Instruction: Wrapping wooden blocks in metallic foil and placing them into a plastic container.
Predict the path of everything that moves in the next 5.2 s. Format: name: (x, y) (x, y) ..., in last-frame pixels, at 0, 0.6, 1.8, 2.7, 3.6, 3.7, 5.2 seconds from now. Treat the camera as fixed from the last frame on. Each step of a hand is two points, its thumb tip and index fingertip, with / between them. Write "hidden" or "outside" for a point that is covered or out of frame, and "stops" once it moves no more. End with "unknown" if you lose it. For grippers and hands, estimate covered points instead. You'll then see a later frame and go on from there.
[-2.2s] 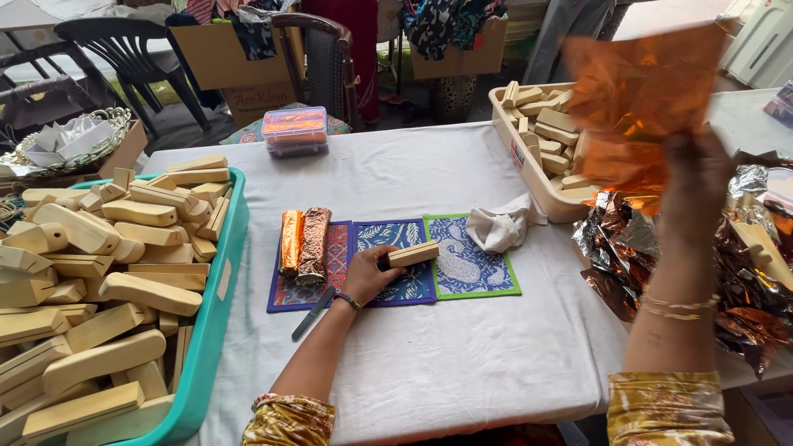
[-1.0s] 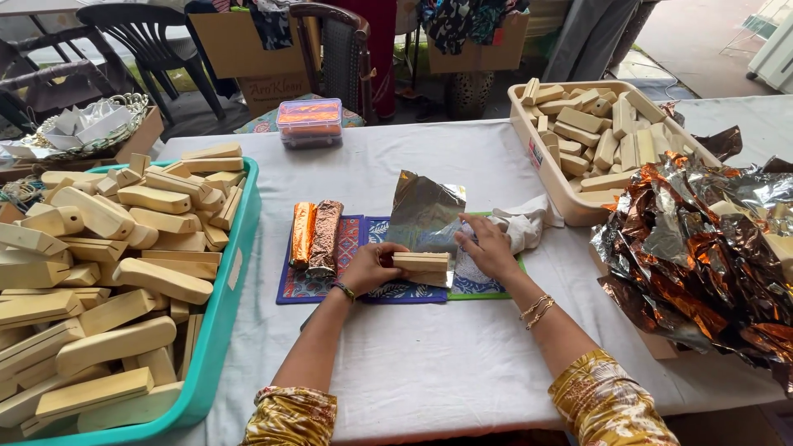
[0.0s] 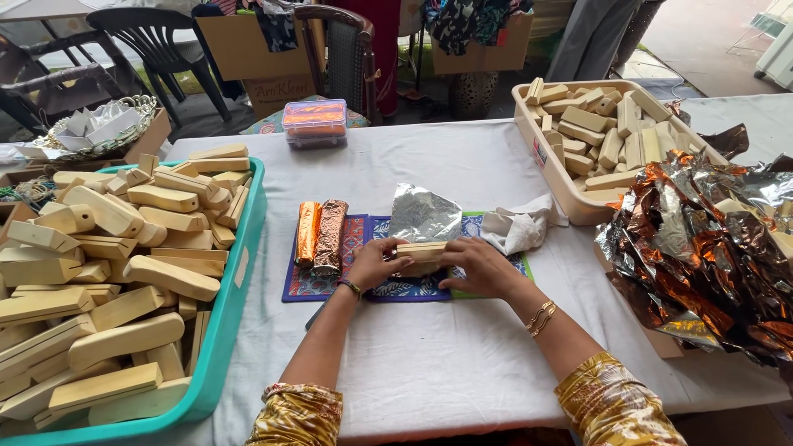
grooved wooden block: (420, 251) (419, 253) (436, 256) (427, 257) (434, 248) (433, 249) hidden
left hand: (411, 262)/(407, 245) (411, 265)/(407, 246) (423, 279)/(428, 241) (417, 250)/(427, 242) (426, 261)/(429, 246) (426, 259)/(429, 245) (436, 258)/(432, 243)
right hand: (440, 287)/(442, 270) (447, 273)/(448, 270) (452, 267)/(447, 247) (446, 269)/(449, 264) (450, 255)/(451, 250) (451, 254)/(447, 248) (446, 243)/(448, 230)

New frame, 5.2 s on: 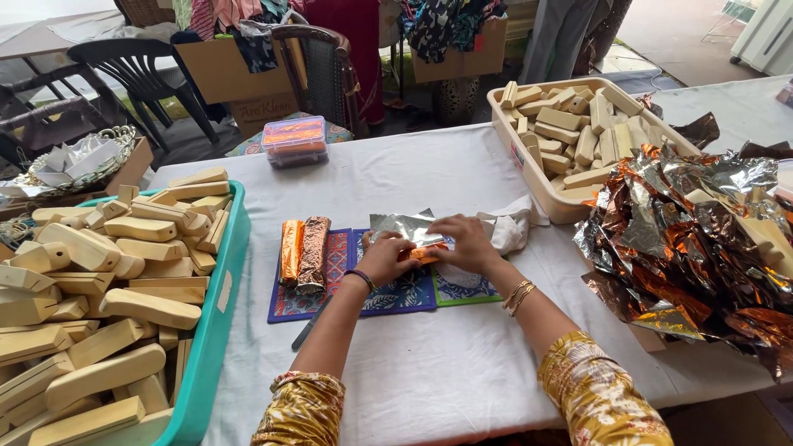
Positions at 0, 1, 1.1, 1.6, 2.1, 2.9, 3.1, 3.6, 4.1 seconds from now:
orange and silver foil sheet: (411, 235) (410, 237) (410, 239) (409, 248) (421, 250) (415, 248) (409, 246) (404, 247) (415, 256)
left hand: (418, 264)/(414, 250) (403, 274)/(400, 255) (403, 276)/(399, 257) (404, 269)/(399, 264) (412, 258)/(411, 252) (409, 263)/(403, 248) (406, 261)/(401, 240) (404, 272)/(387, 227) (409, 270)/(401, 259)
right hand: (427, 248)/(428, 236) (427, 268)/(426, 250) (428, 267)/(427, 252) (425, 259)/(427, 255) (425, 253)/(426, 251) (429, 253)/(425, 243) (430, 247)/(424, 240) (429, 246)/(424, 240) (427, 246)/(426, 250)

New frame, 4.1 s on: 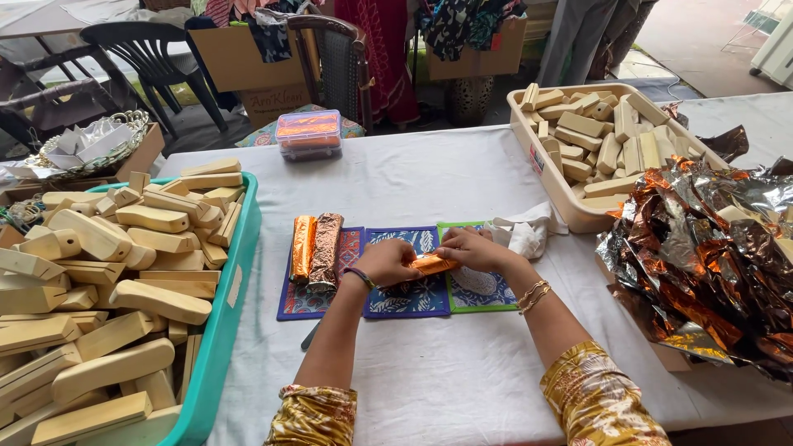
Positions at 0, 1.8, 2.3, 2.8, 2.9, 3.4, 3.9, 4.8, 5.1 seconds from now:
orange and silver foil sheet: (429, 264) (433, 265) (438, 266) (436, 265) (435, 267) (409, 266) stops
clear lidded plastic container: hidden hidden hidden (747, 256) (598, 216) (447, 237) (433, 253) (472, 316) (463, 245)
left hand: (420, 276)/(412, 264) (422, 261)/(420, 252) (437, 283)/(428, 235) (440, 275)/(428, 230) (438, 246)/(427, 218) (434, 230)/(436, 204) (411, 225)/(447, 231) (452, 256)/(475, 262) (433, 241)/(433, 240)

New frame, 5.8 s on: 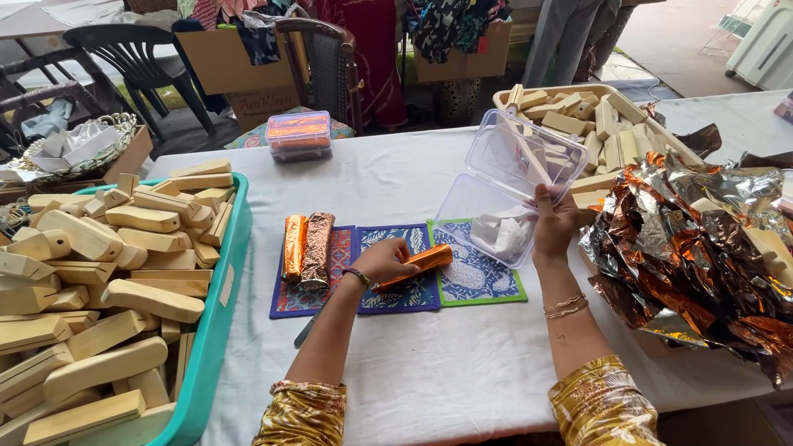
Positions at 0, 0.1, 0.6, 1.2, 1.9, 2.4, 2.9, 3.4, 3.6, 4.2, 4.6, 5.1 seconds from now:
orange and silver foil sheet: (423, 263) (422, 263) (383, 239) (423, 280) (414, 281) (414, 268) stops
clear lidded plastic container: (508, 188) (503, 192) (474, 228) (420, 263) (416, 256) stops
orange foil-wrapped block: (294, 247) (294, 247) (294, 247) (294, 247) (294, 247) (294, 247) (295, 246) (297, 246) (294, 242) (417, 222) (434, 280) (428, 285)
left hand: (417, 269)/(405, 261) (416, 271)/(406, 259) (383, 245)/(377, 237) (425, 277)/(416, 269) (423, 266)/(411, 259) (386, 269)/(382, 262) (291, 241)/(275, 242) (306, 250)/(287, 248) (299, 245)/(287, 243) (406, 245)/(404, 219) (418, 295)/(419, 272) (419, 277)/(415, 275)
right hand: (541, 186)/(538, 193) (536, 187)/(533, 195) (509, 200)/(504, 204) (443, 252)/(454, 208) (432, 283)/(425, 265) (427, 277)/(425, 259) (433, 251)/(438, 240) (434, 254)/(439, 243) (434, 255)/(438, 245) (456, 226)/(458, 220) (470, 219)/(470, 210) (440, 246)/(444, 237)

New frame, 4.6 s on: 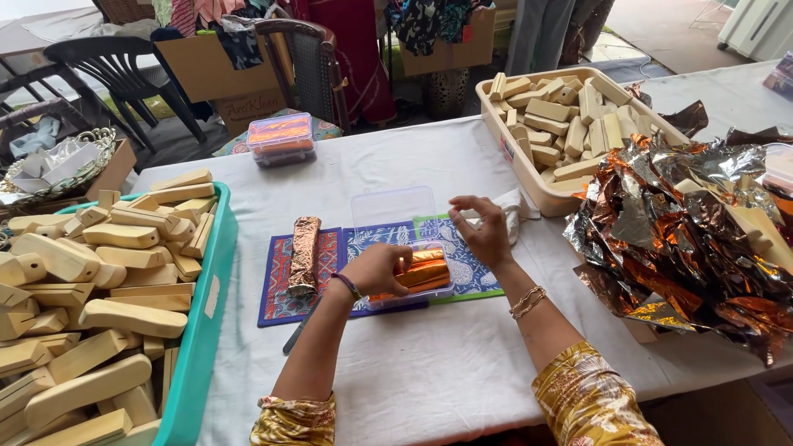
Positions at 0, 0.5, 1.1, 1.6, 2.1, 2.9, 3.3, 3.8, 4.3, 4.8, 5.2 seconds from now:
orange and silver foil sheet: (425, 258) (425, 258) (425, 258) (425, 258) (396, 250) (407, 225) (370, 173) (331, 135) stops
clear lidded plastic container: (403, 251) (403, 251) (403, 251) (403, 276) (404, 255) (413, 232) (379, 183) (338, 143) (336, 136) stops
orange foil-wrapped block: (419, 278) (414, 282) (406, 283) (406, 283) (407, 263) (413, 239) (381, 189) (339, 148) (337, 142) stops
left hand: (404, 293)/(403, 270) (404, 274)/(400, 273) (364, 219)/(359, 216) (392, 285)/(384, 267) (387, 293)/(387, 251) (409, 274)/(387, 216) (437, 299)/(425, 280) (426, 290)/(416, 253) (427, 291)/(419, 256) (430, 291)/(420, 253) (414, 263)/(404, 244)
right hand: (450, 213)/(450, 204) (423, 242)/(427, 232) (443, 213)/(446, 197) (437, 307)/(406, 249) (423, 289)/(415, 244) (428, 261)/(436, 226) (402, 201)/(411, 181) (371, 159)/(376, 148) (351, 168)/(354, 154) (366, 157)/(381, 129) (355, 174)/(360, 152)

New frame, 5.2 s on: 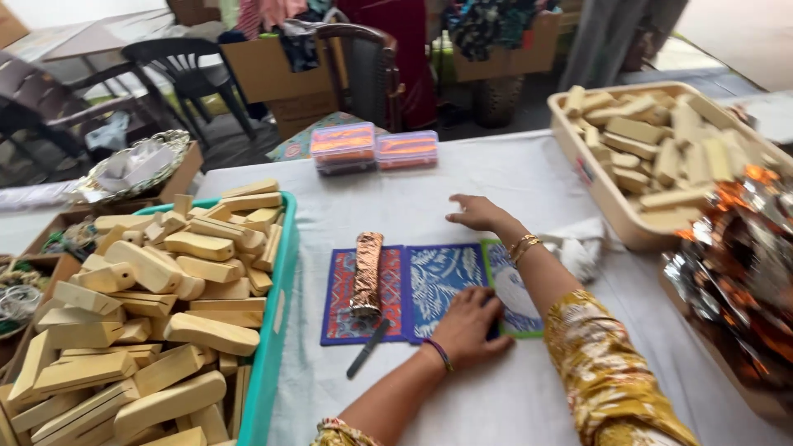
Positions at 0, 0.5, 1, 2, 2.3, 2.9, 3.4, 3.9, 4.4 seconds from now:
white cloth rag: (571, 251) (571, 251) (571, 251) (571, 251) (595, 312) (625, 378) stops
rounded wooden block: (643, 202) (643, 202) (643, 202) (643, 202) (643, 202) (643, 202) (614, 227) (574, 261) (520, 383)
left hand: (509, 341)/(498, 313) (514, 338)/(501, 313) (531, 393)/(520, 362) (465, 297)/(470, 280) (466, 297)/(467, 274) (476, 303)/(471, 281) (484, 306)/(477, 284) (471, 296)/(479, 282) (469, 296)/(465, 271)
right hand: (447, 214)/(456, 189) (614, 173)/(622, 163) (640, 213)/(681, 205) (543, 273)/(539, 258) (598, 287)/(596, 275) (661, 224)/(695, 216) (692, 264)/(702, 243) (574, 229)/(554, 218) (514, 304)/(522, 270)

